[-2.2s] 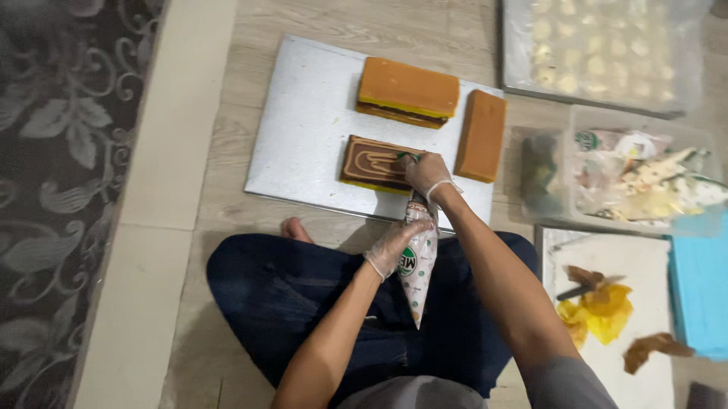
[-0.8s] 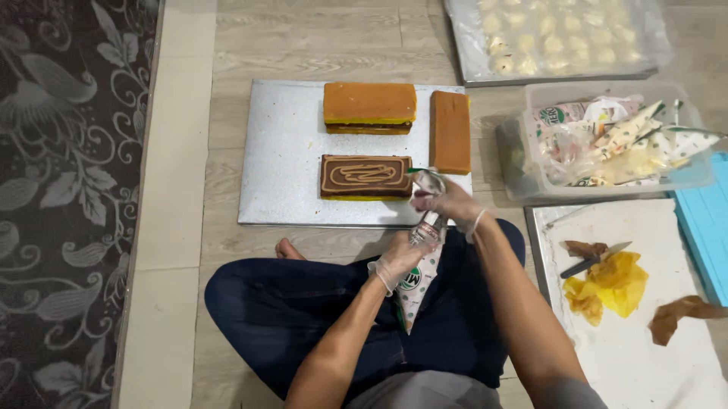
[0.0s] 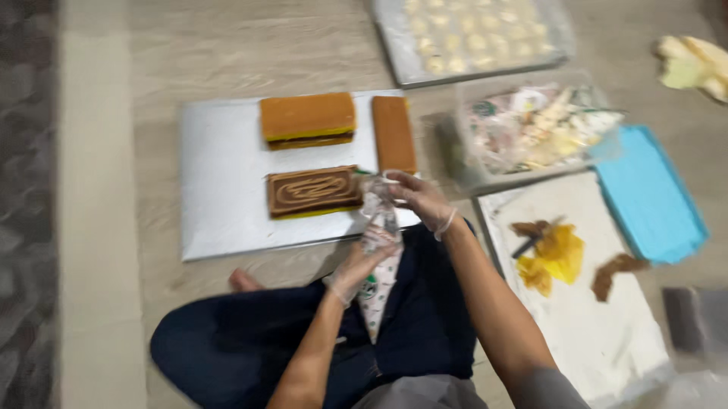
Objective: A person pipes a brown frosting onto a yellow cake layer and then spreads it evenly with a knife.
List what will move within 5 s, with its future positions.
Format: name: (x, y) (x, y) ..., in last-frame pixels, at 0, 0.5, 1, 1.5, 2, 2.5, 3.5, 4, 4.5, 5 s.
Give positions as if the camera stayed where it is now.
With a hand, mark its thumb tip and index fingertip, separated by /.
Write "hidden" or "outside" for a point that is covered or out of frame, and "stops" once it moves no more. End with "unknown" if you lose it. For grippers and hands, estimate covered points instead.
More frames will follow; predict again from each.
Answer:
printed frosting piping bag: (379, 250) (369, 260) (355, 259) (352, 260) (348, 254) (350, 253) (352, 273) (347, 269) (337, 263) (338, 262)
left hand: (402, 254)/(388, 257) (396, 255)/(363, 248) (378, 258)/(369, 262) (375, 254)/(368, 266) (370, 249)/(363, 262) (369, 249)/(363, 260) (376, 275)/(364, 280) (370, 263)/(359, 273) (356, 262)/(353, 264) (356, 262)/(352, 263)
right hand: (383, 193)/(389, 185) (406, 147)/(396, 156) (350, 124)/(337, 127) (333, 159)/(316, 120) (330, 156)/(315, 125) (331, 152)/(320, 122) (327, 149)/(314, 108) (328, 142)/(325, 120) (294, 148)/(284, 97) (280, 137)/(268, 104)

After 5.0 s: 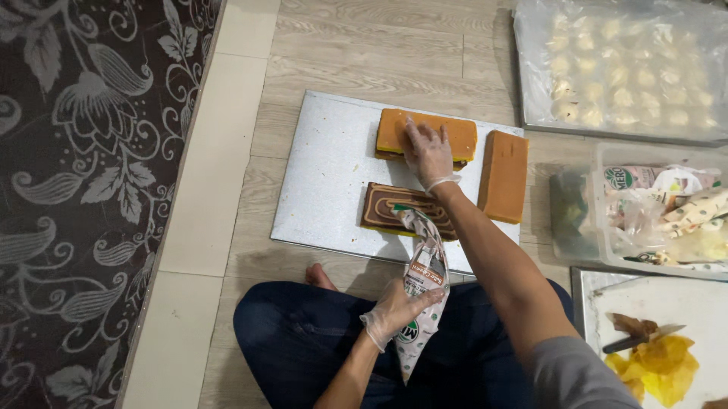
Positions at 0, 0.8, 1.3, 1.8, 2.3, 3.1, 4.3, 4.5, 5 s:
printed frosting piping bag: (423, 291) (423, 291) (472, 283) (448, 272) (481, 296) (510, 274) outside stops
black-handled knife: (642, 339) (642, 339) (642, 339) (642, 339) (642, 339) (642, 339) (691, 358) (723, 389) (557, 227)
left hand: (444, 300)/(434, 296) (461, 302)/(440, 307) (507, 307)/(477, 296) (462, 264)/(452, 269) (503, 286)/(495, 287) (603, 336)/(568, 304) (308, 203)/(282, 198) (300, 202)/(270, 200) (309, 225)/(281, 222)
right hand: (402, 146)/(404, 112) (460, 159)/(464, 149) (458, 231)/(460, 244) (405, 236)/(410, 225) (445, 242)/(452, 237) (531, 328)/(552, 299) (643, 358)/(650, 365) (663, 389)/(676, 386) (533, 228)/(526, 237)

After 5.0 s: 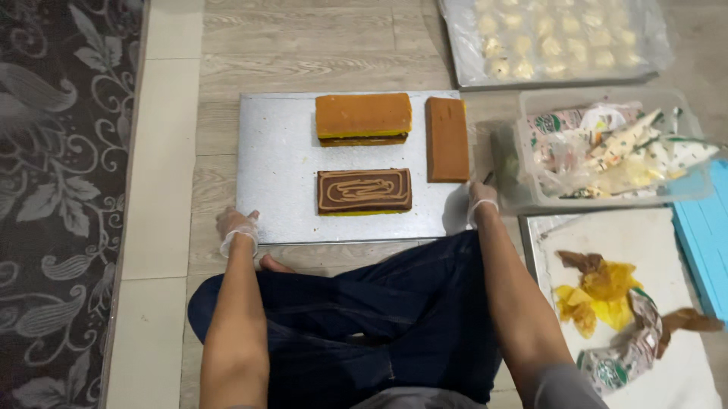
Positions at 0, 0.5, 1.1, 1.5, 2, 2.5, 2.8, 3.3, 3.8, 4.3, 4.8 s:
black-handled knife: (488, 178) (474, 163) (410, 201) (394, 194) (393, 197) (339, 211) (376, 201) (417, 191) (409, 189) (386, 192) (366, 196)
left hand: (261, 214)/(234, 216) (270, 234)/(247, 239) (280, 220)/(234, 208) stops
right hand: (472, 184)/(471, 194) (464, 175)/(467, 169) (415, 215)/(419, 209) (402, 214)/(406, 208) (401, 218)/(404, 211) (352, 233)/(356, 224) (383, 228)/(388, 221) (422, 210)/(421, 210) (419, 211)/(414, 213) (397, 215)/(391, 219) (378, 217)/(373, 222)

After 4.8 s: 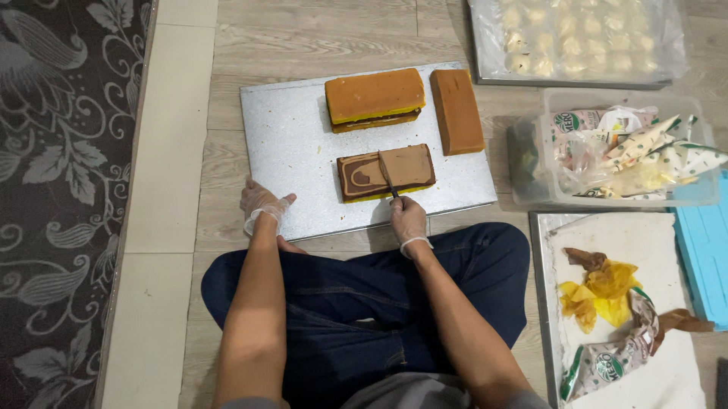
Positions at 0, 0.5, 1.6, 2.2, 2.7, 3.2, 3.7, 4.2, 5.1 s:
black-handled knife: (388, 180) (364, 187) (421, 177) (353, 192) (374, 189) (349, 188) (371, 187) (403, 182) (430, 176)
right hand: (396, 202)/(390, 207) (371, 206)/(371, 212) (419, 203)/(424, 201) (356, 213)/(355, 213) (376, 214)/(380, 208) (354, 210)/(357, 208) (376, 209)/(377, 207) (410, 204)/(410, 202) (435, 201)/(430, 204)

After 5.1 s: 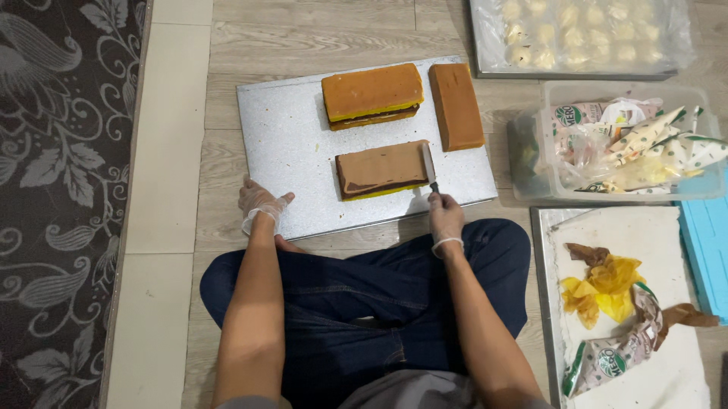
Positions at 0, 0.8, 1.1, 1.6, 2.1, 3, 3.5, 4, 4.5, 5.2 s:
black-handled knife: (430, 172) (403, 175) (383, 184) (362, 190) (360, 195) (431, 177) (434, 174) (427, 178) (448, 173) (378, 186)
right hand: (435, 197)/(431, 200) (404, 202)/(401, 206) (386, 204)/(384, 210) (369, 217)/(372, 218) (370, 221)/(374, 220) (436, 200)/(437, 202) (438, 198)/(438, 199) (433, 200)/(434, 203) (449, 197)/(449, 201) (384, 211)/(385, 213)

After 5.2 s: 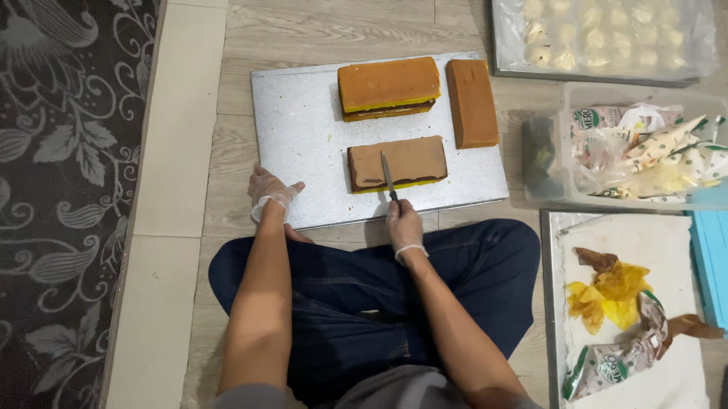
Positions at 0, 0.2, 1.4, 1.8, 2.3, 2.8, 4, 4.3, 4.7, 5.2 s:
black-handled knife: (388, 180) (373, 182) (355, 179) (400, 174) (453, 169) (376, 186) (447, 169) (431, 172) (443, 170) (465, 165)
right hand: (393, 205)/(394, 207) (377, 209)/(378, 211) (361, 204)/(363, 206) (405, 199)/(407, 200) (453, 189)/(455, 192) (386, 213)/(389, 212) (450, 194)/(450, 195) (438, 197)/(438, 199) (448, 194)/(448, 197) (464, 186)/(463, 191)

